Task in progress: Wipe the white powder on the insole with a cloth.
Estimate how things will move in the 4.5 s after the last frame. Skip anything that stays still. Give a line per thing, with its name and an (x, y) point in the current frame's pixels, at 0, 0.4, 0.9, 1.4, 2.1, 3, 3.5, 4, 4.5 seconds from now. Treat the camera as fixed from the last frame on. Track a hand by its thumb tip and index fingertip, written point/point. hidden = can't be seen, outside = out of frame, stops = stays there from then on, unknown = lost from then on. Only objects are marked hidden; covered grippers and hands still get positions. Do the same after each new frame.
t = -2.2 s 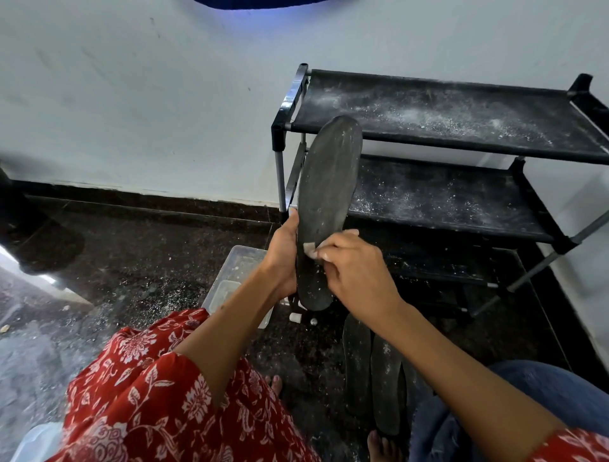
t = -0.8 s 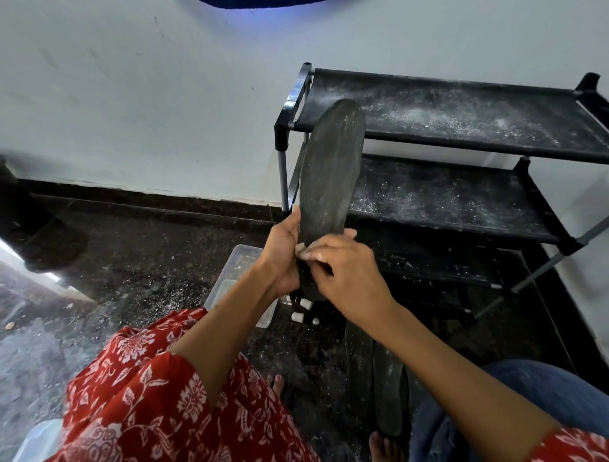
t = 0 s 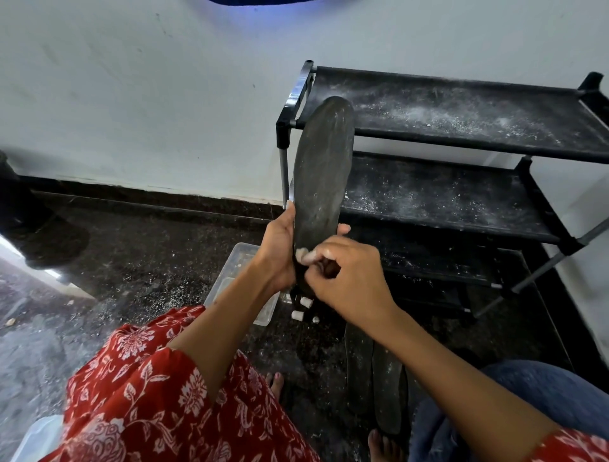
dark gray insole: (321, 192) (319, 196) (317, 196) (315, 194) (308, 191) (324, 198) (324, 200) (321, 200) (320, 212)
small white cloth: (304, 255) (306, 260) (314, 248) (310, 257) (314, 268) (308, 248) (305, 247) (303, 252) (322, 232)
right hand: (312, 267)/(304, 263) (315, 269)/(307, 264) (323, 260)/(313, 254) (322, 265)/(312, 263) (323, 275)/(317, 274) (317, 257)/(307, 251) (316, 257)/(306, 248) (314, 261)/(304, 255) (332, 237)/(326, 238)

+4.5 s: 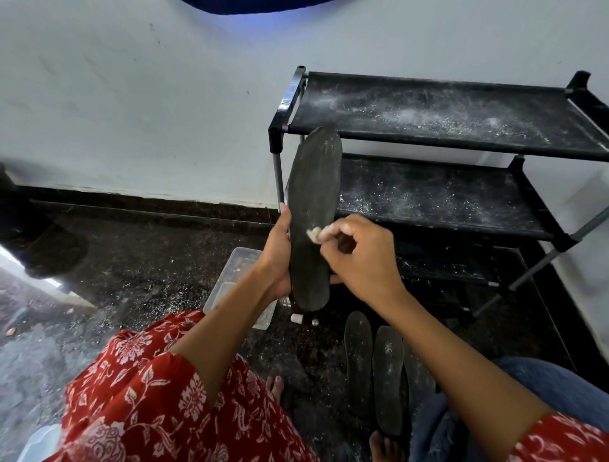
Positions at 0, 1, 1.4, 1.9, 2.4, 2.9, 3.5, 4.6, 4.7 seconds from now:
dark gray insole: (313, 215) (325, 218) (320, 217) (329, 209) (312, 196) (304, 197) (305, 211) (322, 242) (321, 243)
small white cloth: (315, 234) (300, 254) (300, 244) (300, 254) (311, 248) (306, 268) (304, 285) (312, 236) (307, 249)
left hand: (287, 204)/(336, 224) (296, 213)/(335, 230) (294, 210)/(332, 225) (300, 208)/(339, 231) (284, 204)/(330, 220) (279, 203)/(325, 217) (275, 196)/(327, 215) (305, 215)/(337, 229) (294, 210)/(337, 231)
right hand: (325, 239)/(319, 240) (307, 265)/(296, 258) (312, 255)/(302, 247) (309, 266)/(301, 262) (322, 259)/(315, 255) (315, 277)/(309, 275) (310, 292)/(307, 292) (324, 249)/(313, 241) (319, 262)/(308, 257)

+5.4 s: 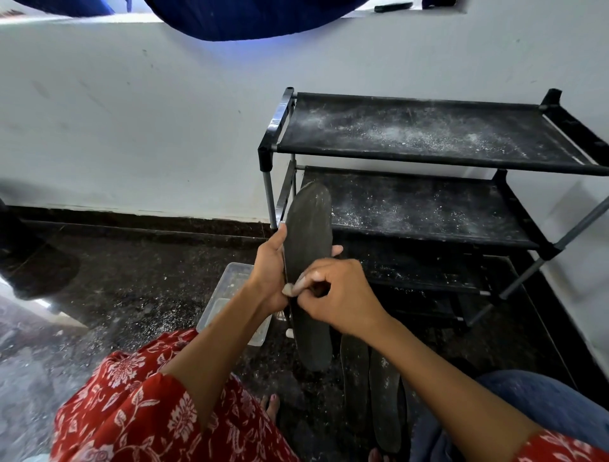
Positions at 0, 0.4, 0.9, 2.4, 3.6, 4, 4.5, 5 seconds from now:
dark gray insole: (307, 267) (317, 292) (313, 296) (310, 274) (315, 229) (297, 217) (288, 217) (290, 216)
small white cloth: (291, 289) (321, 234) (334, 226) (288, 286) (295, 263) (287, 292) (295, 292) (304, 281)
left hand: (284, 225)/(323, 239) (311, 236)/(348, 261) (316, 241)/(358, 274) (291, 229)/(333, 248) (290, 226)/(330, 242) (271, 217)/(315, 228) (264, 217)/(310, 226) (263, 218)/(310, 227)
right hand: (302, 289)/(293, 289) (332, 236)/(327, 235) (346, 230)/(339, 227) (295, 301)/(285, 293) (302, 277)/(294, 271) (298, 295)/(294, 298) (309, 299)/(302, 299) (314, 292)/(305, 287)

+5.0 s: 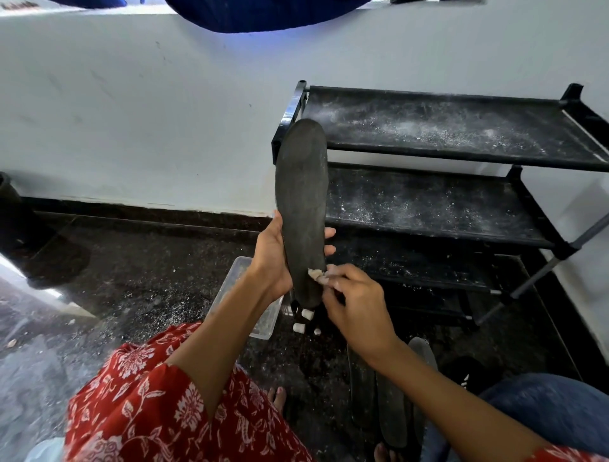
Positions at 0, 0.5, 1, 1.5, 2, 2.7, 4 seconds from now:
dark gray insole: (303, 211) (302, 212) (310, 217) (325, 235) (308, 225) (312, 225) (329, 295)
small white cloth: (317, 275) (309, 285) (311, 273) (336, 227) (302, 298) (307, 283) (331, 348)
left hand: (276, 212)/(322, 221) (275, 212)/(324, 224) (284, 215)/(328, 228) (304, 227)/(340, 243) (281, 221)/(326, 236) (288, 221)/(332, 238) (309, 274)/(337, 296)
right hand: (326, 287)/(317, 281) (317, 297)/(309, 296) (319, 287)/(311, 281) (341, 240)/(338, 232) (309, 311)/(304, 312) (317, 297)/(308, 292) (341, 347)/(333, 343)

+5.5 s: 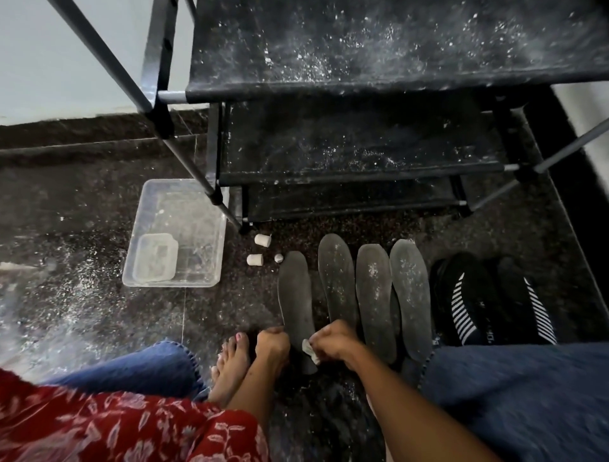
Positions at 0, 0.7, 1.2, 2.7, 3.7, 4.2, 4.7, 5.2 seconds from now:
dark gray insole: (339, 284) (339, 284) (335, 289) (334, 152) (356, 225) (358, 239) (351, 246) (343, 252)
small white cloth: (310, 351) (343, 322) (343, 329) (416, 342) outside (497, 7) (450, 23) (399, 62)
left hand: (286, 338)/(288, 332) (286, 325)/(286, 335) (326, 316)/(332, 316) (197, 22)/(317, 60) (335, 53)/(487, 113) (387, 67)/(563, 130) (376, 82)/(558, 155) (310, 60)/(484, 136)
right hand: (310, 350)/(309, 352) (344, 314)/(346, 316) (344, 331)/(353, 321) (437, 327)/(493, 325) unknown

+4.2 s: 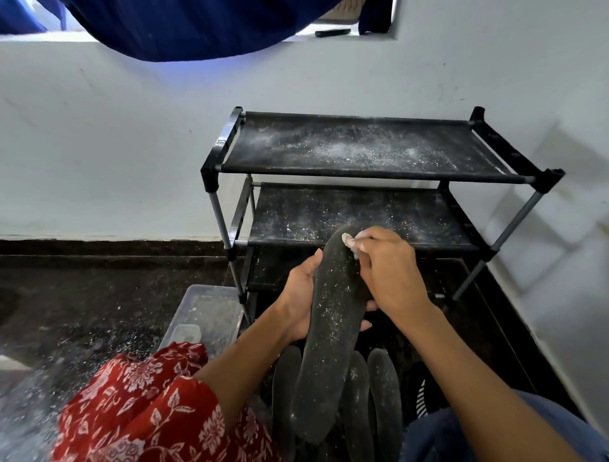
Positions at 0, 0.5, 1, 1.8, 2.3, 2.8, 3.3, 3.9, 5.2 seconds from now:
dark gray insole: (332, 331) (327, 336) (322, 342) (317, 333) (316, 329) (313, 322) (315, 319) (315, 319) (313, 291)
small white cloth: (349, 241) (340, 242) (326, 250) (331, 239) (342, 235) (326, 252) (323, 255) (309, 268) (303, 254)
left hand: (323, 251)/(367, 273) (320, 255)/(362, 279) (300, 248)/(356, 273) (278, 237)/(358, 263) (293, 241)/(359, 278) (294, 242)/(344, 268) (288, 240)/(340, 262) (286, 245)/(333, 263) (284, 236)/(329, 256)
right hand: (350, 243)/(351, 250) (343, 248)/(339, 252) (333, 259)/(322, 250) (344, 249)/(333, 242) (353, 240)/(348, 238) (341, 259)/(330, 254) (336, 253)/(325, 248) (317, 279)/(306, 272) (318, 262)/(306, 257)

